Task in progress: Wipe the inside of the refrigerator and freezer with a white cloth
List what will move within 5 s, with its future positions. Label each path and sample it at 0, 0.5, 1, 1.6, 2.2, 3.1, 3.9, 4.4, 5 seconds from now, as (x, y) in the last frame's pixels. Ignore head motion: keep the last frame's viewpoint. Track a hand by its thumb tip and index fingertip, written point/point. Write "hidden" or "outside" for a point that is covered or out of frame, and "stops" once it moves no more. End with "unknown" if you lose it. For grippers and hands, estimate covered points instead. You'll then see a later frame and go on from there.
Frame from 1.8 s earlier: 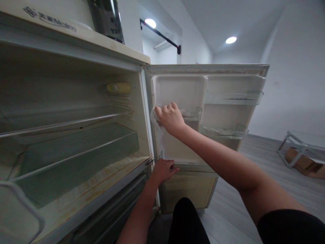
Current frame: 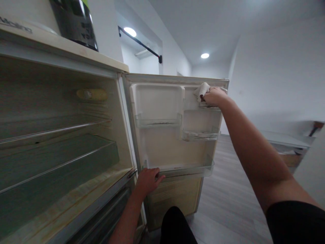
white cloth: (202, 91) (205, 91) (208, 91) (190, 117) (198, 107) (189, 128) (201, 126) (190, 124) (188, 135)

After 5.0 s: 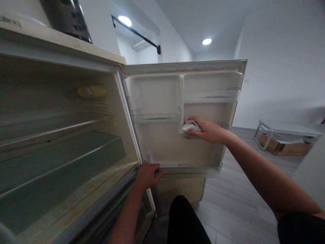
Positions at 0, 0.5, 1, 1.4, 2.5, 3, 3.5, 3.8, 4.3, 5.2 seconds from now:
white cloth: (190, 127) (204, 119) (180, 132) (194, 132) (206, 138) (182, 141) (161, 144) (149, 145) (148, 139) (154, 136)
right hand: (188, 132)/(187, 123) (210, 120)/(210, 120) (181, 147)/(181, 142) (202, 138)/(193, 129) (218, 131)/(214, 130) unknown

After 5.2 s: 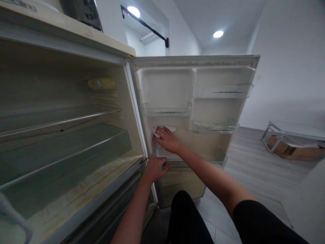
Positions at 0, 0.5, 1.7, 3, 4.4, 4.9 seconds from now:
white cloth: (160, 131) (188, 138) (160, 150) (175, 154) (203, 159) (204, 156)
left hand: (172, 166)/(165, 167) (172, 166)/(165, 167) (174, 163)/(169, 162) (174, 163)/(168, 164) (172, 166)/(165, 167) (173, 165)/(167, 166)
right hand: (158, 144)/(155, 141) (195, 144)/(189, 142) (164, 154)/(157, 148) (177, 155)/(174, 153) (204, 161)/(203, 160) (205, 159)/(201, 158)

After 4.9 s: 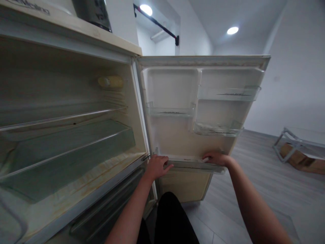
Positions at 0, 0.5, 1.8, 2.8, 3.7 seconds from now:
white cloth: (206, 159) (202, 164) (176, 186) (169, 169) (171, 169)
left hand: (173, 165)/(166, 166) (183, 180)/(182, 164) (170, 176)/(169, 180) (151, 156)/(149, 158) (155, 159)/(158, 154)
right hand: (206, 162)/(202, 161) (206, 162)/(210, 159) (182, 180)/(177, 183) (170, 149)/(165, 143) (172, 169)/(170, 161)

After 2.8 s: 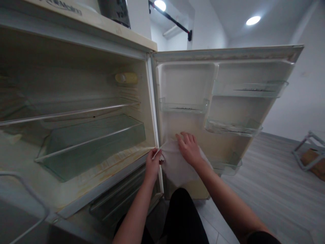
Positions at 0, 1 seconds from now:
left hand: (161, 151)/(159, 152) (165, 154)/(168, 150)
right hand: (180, 145)/(175, 139) (181, 165)/(179, 158)

